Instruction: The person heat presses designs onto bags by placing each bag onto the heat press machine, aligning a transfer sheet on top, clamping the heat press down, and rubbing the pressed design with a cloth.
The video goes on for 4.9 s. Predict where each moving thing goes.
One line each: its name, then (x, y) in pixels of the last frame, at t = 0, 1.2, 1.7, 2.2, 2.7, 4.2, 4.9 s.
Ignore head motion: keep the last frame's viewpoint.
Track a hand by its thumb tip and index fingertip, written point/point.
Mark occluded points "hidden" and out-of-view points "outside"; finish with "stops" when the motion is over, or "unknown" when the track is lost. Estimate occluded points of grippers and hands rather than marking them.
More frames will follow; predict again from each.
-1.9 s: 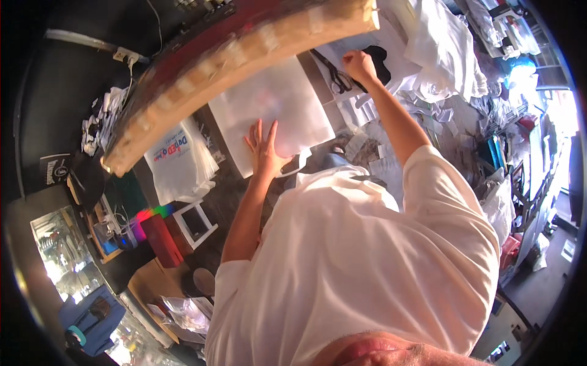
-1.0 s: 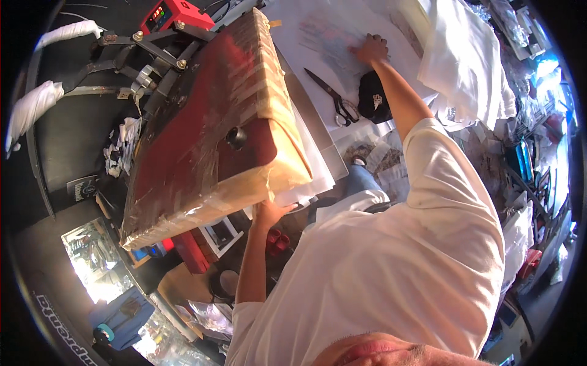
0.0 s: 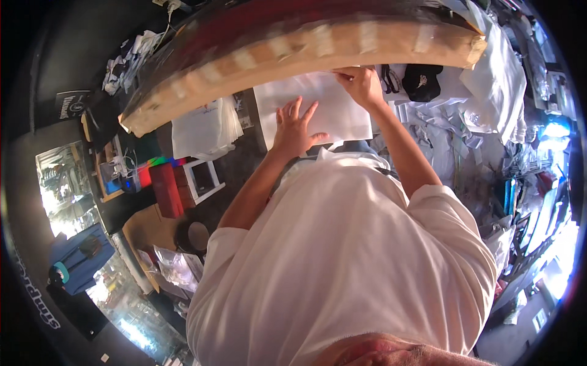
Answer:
red heat press upper platen with handle: (293, 41) (293, 41) (293, 41) (293, 41) (293, 41) (293, 41) (251, 47)
clear logo transfer sheet: (326, 73) (299, 76) (298, 81) (298, 83) (300, 85) (301, 83) (254, 157)
left hand: (326, 138)/(317, 102) (321, 121)/(302, 92) stops
right hand: (341, 71)/(340, 66) (348, 77)/(356, 59) (339, 97)/(350, 74) (334, 109)/(350, 83) (333, 107)/(351, 83) (334, 105)/(352, 80) (239, 116)/(227, 45)

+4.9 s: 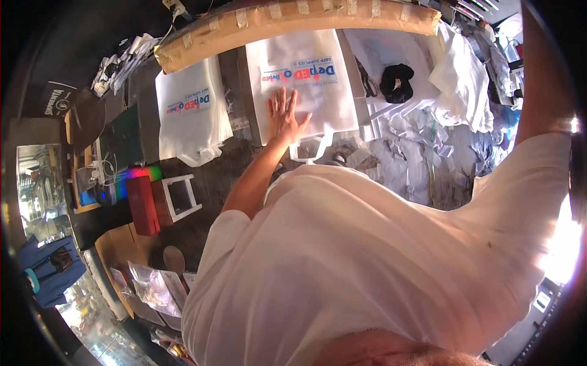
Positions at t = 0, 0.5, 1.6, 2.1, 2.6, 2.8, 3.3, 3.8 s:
red heat press upper platen with handle: (292, 11) (295, 12) (299, 71) (297, 71) (296, 73) (295, 73) (299, 69) (299, 70)
left hand: (309, 115)/(295, 90) (316, 113)/(300, 90) (343, 82)/(337, 67) (412, 200)/(436, 167) (372, 308)/(397, 303) (349, 137)/(339, 135) (316, 94)/(313, 93) (315, 95)/(313, 94)
right hand: (308, 21)/outside (286, 10)/outside (308, 103)/(309, 100) (308, 105)/(309, 101) (308, 106)/(309, 101) (304, 109)/(304, 102) (304, 109)/(304, 100) (305, 110)/(307, 105)

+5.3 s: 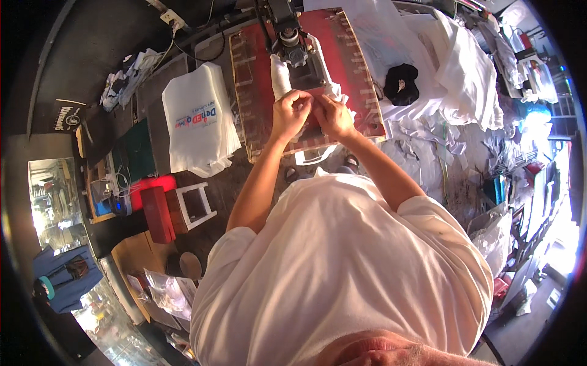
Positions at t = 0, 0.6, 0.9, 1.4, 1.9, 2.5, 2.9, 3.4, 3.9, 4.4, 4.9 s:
red heat press upper platen with handle: (303, 82) (302, 75) (305, 76) (299, 83) (311, 90) (290, 26) stops
black cloth: (401, 84) (401, 84) (401, 84) (401, 84) (401, 84) (401, 84) (418, 118) (337, 153) (335, 98) (308, 93) (307, 87)
left hand: (310, 99)/(310, 98) (304, 70)/(289, 62) (295, 52)/(264, 59) (279, 52)/(272, 57) (252, 91)/(267, 94) (349, 173)/(343, 173) (350, 173)/(351, 170) (347, 163)/(337, 144) (319, 141)/(306, 129) (320, 164)/(307, 136) (319, 166)/(308, 138)
right hand: (316, 106)/(315, 100) (309, 110)/(316, 112) (296, 132)/(307, 122) (286, 145)/(302, 128) (369, 81)/(368, 76) (395, 93)/(396, 82) (429, 109)/(422, 104) (351, 162)/(353, 129) (326, 103)/(331, 83) (308, 100)/(308, 91) (305, 96)/(306, 89)

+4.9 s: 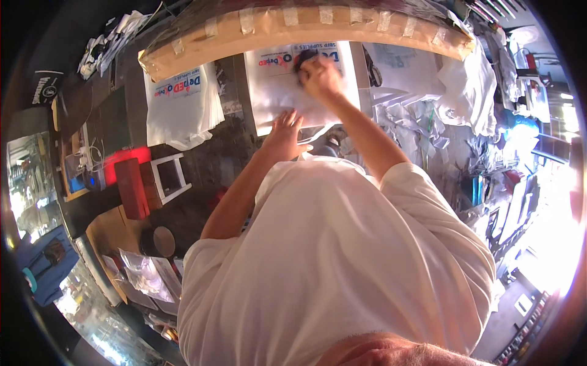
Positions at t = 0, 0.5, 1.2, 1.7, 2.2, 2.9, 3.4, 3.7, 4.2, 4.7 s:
clear logo transfer sheet: (295, 59) (295, 59) (295, 59) (295, 59) (295, 59) (306, 52) (420, 124) hidden hidden hidden
black cloth: (308, 63) (278, 70) (270, 48) (338, 68) (272, 49) (327, 47) (395, 165) (404, 110) (403, 83) (403, 83)
white tote bag: hidden hidden hidden hidden hidden hidden hidden (470, 86) (465, 72) (475, 82)
left hand: (308, 147)/(299, 116) (313, 148)/(303, 117) (318, 150)/(309, 117) (314, 146)/(304, 117) (272, 90)/(263, 82) (294, 92)/(274, 70) (291, 98)/(268, 74) (324, 134)/(327, 90) (328, 124)/(328, 88) (325, 123)/(322, 84)
right hand: (302, 72)/(304, 64) (280, 76)/(278, 69) (270, 49)/(267, 45) (333, 65)/(332, 60) (269, 51)/(266, 42) (313, 57)/(319, 44) (395, 141)/(389, 143) (391, 105)/(402, 101) (445, 94)/(454, 87) (483, 106)/(485, 100)

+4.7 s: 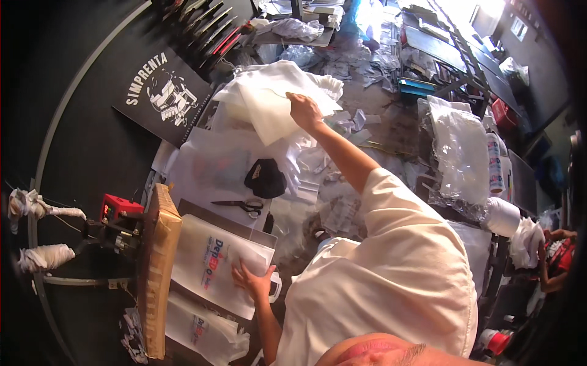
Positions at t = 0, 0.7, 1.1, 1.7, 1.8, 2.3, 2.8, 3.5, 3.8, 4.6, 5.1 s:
white tote bag: (268, 110) (281, 253) (230, 268) (226, 266) (227, 266) (224, 268) (225, 268) (221, 264) (220, 266) (222, 265) (225, 262)
left hand: (272, 267)/(238, 258) (275, 246)/(273, 232) (219, 292)/(219, 293) (216, 293)/(217, 296) (217, 292)/(217, 296) (221, 296)/(216, 302) (266, 305)/(231, 299) (264, 285)/(245, 275) (269, 292)/(240, 283) (256, 306)/(241, 310) (244, 302)/(246, 307)
right hand: (293, 107)/(288, 101) (308, 217)/(307, 223) (270, 242)/(268, 237) (256, 242)/(257, 232) (258, 241)/(260, 232) (257, 242)/(258, 229) (280, 270)/(286, 262) (298, 274)/(294, 273) (286, 249)/(273, 236) (278, 245)/(259, 232) (260, 241)/(262, 234)

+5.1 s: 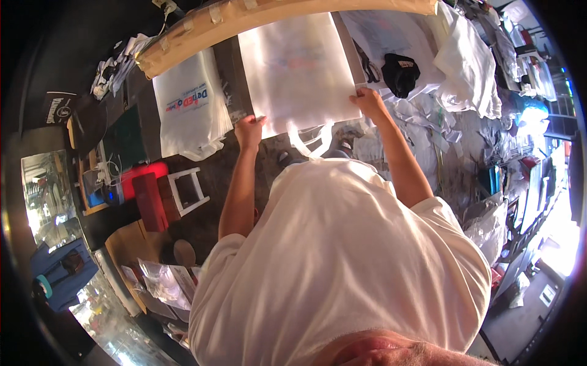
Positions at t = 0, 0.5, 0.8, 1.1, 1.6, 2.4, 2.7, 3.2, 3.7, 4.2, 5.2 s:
clear logo transfer sheet: hidden hidden hidden hidden (374, 34) (331, 47) (307, 57) (301, 61) stops
left hand: (265, 118)/(260, 123) (265, 117)/(258, 118) (264, 120)/(255, 120) (320, 116)/(305, 84) (329, 114)/(308, 81) (330, 111)/(312, 77) (331, 114)/(315, 80) (326, 124)/(316, 86) (312, 103)/(295, 77) (306, 100)/(289, 78) (306, 100)/(290, 78)
right hand: (348, 97)/(352, 95) (352, 97)/(356, 95) (351, 98)/(354, 96) (385, 62)/(386, 63) (387, 47)/(404, 47) (346, 46)/(346, 41) (333, 69)/(331, 65) (336, 66)/(336, 61) (335, 65)/(334, 61) (334, 66)/(333, 59) (321, 93)/(335, 70)

